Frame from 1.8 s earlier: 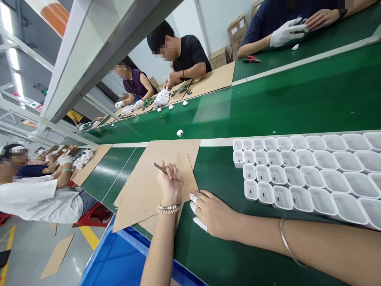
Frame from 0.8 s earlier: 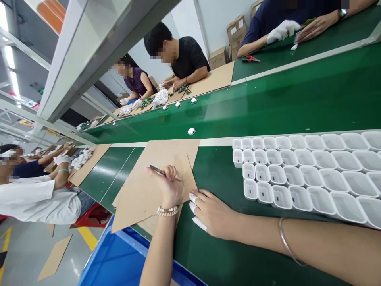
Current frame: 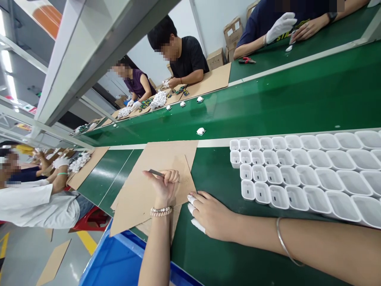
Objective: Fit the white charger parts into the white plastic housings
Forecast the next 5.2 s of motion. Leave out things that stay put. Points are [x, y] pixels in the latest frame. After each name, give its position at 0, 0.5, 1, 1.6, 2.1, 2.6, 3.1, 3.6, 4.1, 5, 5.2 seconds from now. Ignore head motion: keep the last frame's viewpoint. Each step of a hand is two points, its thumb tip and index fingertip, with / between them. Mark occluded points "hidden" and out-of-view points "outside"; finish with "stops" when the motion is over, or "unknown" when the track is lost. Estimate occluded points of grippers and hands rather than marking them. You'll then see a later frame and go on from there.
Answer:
white charger part with circuit board: [201, 131] [201, 131] [201, 131] [201, 131] [201, 131] [201, 131] [259, 124] [268, 112] hidden hidden hidden
left hand: [136, 172]/[163, 186] [141, 168]/[164, 186] [144, 168]/[165, 187] [150, 164]/[165, 185] [143, 167]/[160, 188] [150, 167]/[163, 188] [139, 168]/[157, 188] [146, 168]/[161, 186] [147, 166]/[162, 189] [142, 169]/[161, 191] [146, 169]/[163, 191]
right hand: [191, 220]/[189, 207] [191, 220]/[189, 207] [191, 220]/[189, 207] [191, 220]/[190, 208] [193, 222]/[192, 209] [194, 222]/[192, 209] [252, 123]/[249, 113] [276, 115]/[268, 115] [198, 237]/[195, 207] [194, 221]/[193, 207] [193, 221]/[193, 206]

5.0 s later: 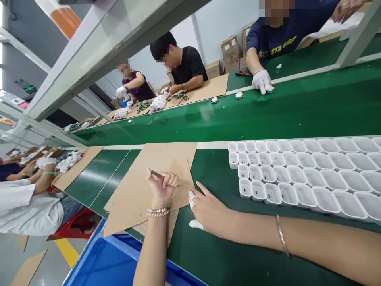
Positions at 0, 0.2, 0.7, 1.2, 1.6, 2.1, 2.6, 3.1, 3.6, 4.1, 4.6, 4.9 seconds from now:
metal tweezers: [164, 178] [165, 178] [163, 180] [164, 180] [162, 181] [164, 180] [159, 182] [160, 181] [163, 181] [145, 187] [152, 185] [175, 169]
white charger part with circuit board: hidden hidden hidden hidden hidden hidden hidden hidden hidden hidden [207, 224] [212, 232]
left hand: [145, 166]/[162, 189] [150, 166]/[164, 189] [147, 171]/[160, 190] [150, 171]/[162, 190] [143, 172]/[160, 191] [149, 170]/[163, 191] [137, 172]/[157, 192] [140, 171]/[159, 192] [145, 168]/[160, 191] [116, 179]/[145, 196] [131, 179]/[156, 193] [178, 172]/[176, 172]
right hand: [193, 220]/[192, 206] [192, 220]/[192, 206] [191, 220]/[191, 204] [191, 219]/[192, 205] [191, 220]/[192, 205] [190, 220]/[192, 206] [191, 220]/[190, 204] [190, 220]/[190, 203] [190, 220]/[190, 204] [192, 221]/[191, 205] [215, 219]/[208, 206] [228, 236]/[221, 224]

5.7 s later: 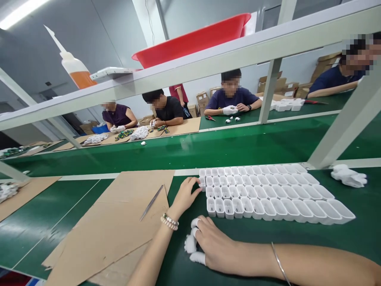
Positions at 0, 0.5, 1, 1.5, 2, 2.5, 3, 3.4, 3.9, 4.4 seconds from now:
white charger part with circuit board: [190, 244] [195, 207] [199, 196] [194, 205] [196, 205] [194, 203] [193, 202] [190, 205] [191, 211] [190, 211]
white plastic housing: [202, 184] [182, 185] [185, 206] [188, 207] [190, 207] [190, 206] [188, 203] [187, 204] [190, 205] [190, 206]
left hand: [199, 188]/[201, 185] [183, 184]/[177, 175] [187, 202]/[185, 196] [191, 200]/[192, 190] [192, 199]/[195, 188] [191, 199]/[193, 185] [188, 201]/[186, 180] [191, 203]/[183, 182] [198, 207]/[183, 184] [205, 211]/[191, 179]
right hand: [193, 256]/[195, 248] [196, 225]/[191, 211] [203, 206]/[195, 190] [200, 215]/[188, 199] [201, 212]/[197, 208] [199, 213]/[197, 195] [200, 209]/[194, 198] [200, 216]/[196, 206] [197, 228]/[191, 212] [195, 221]/[188, 212]

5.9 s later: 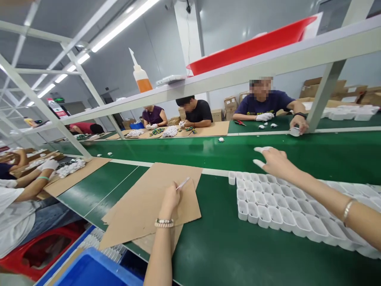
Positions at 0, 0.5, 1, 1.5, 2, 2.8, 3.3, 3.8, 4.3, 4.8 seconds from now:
metal tweezers: [182, 185] [175, 190] [183, 184] [185, 186] [180, 185] [181, 188] [181, 188] stops
white plastic housing: [266, 156] [290, 157] [290, 157] [290, 157] [290, 157] hidden hidden hidden hidden hidden
left hand: [181, 186]/[179, 188] [166, 178]/[171, 190] [172, 172]/[179, 188] [179, 174]/[181, 190] [177, 177]/[179, 192] [184, 181]/[180, 193] [169, 176]/[181, 195] stops
right hand: [249, 165]/[246, 159] [193, 245]/[191, 226] [194, 244]/[192, 228] [193, 243]/[193, 230] stops

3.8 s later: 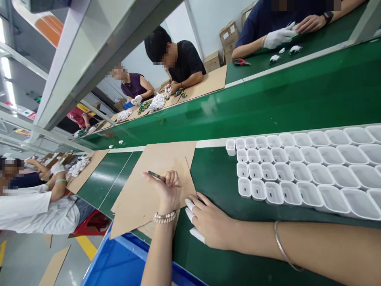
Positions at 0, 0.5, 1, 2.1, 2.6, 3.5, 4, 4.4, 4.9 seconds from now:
left hand: [138, 173]/[166, 187] [139, 172]/[167, 187] [140, 171]/[167, 187] [145, 168]/[166, 186] [132, 179]/[160, 192] [141, 173]/[163, 190] [138, 178]/[164, 192] [143, 175]/[166, 191] [144, 176]/[165, 192]

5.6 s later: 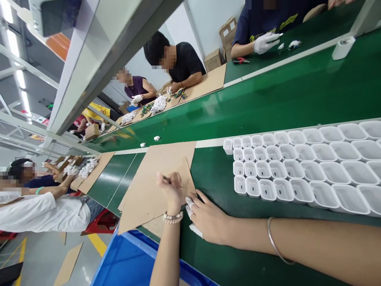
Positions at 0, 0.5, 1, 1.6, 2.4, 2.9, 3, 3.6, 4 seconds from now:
metal tweezers: [170, 181] [162, 186] [165, 184] [168, 183] [166, 187] [160, 189] [161, 188] [165, 188] [162, 188]
left hand: [155, 173]/[170, 190] [138, 182]/[164, 194] [145, 178]/[166, 193] [144, 178]/[169, 192] [143, 180]/[167, 194] [141, 181]/[162, 196] [140, 182]/[161, 196] [147, 178]/[166, 194] [143, 180]/[163, 196]

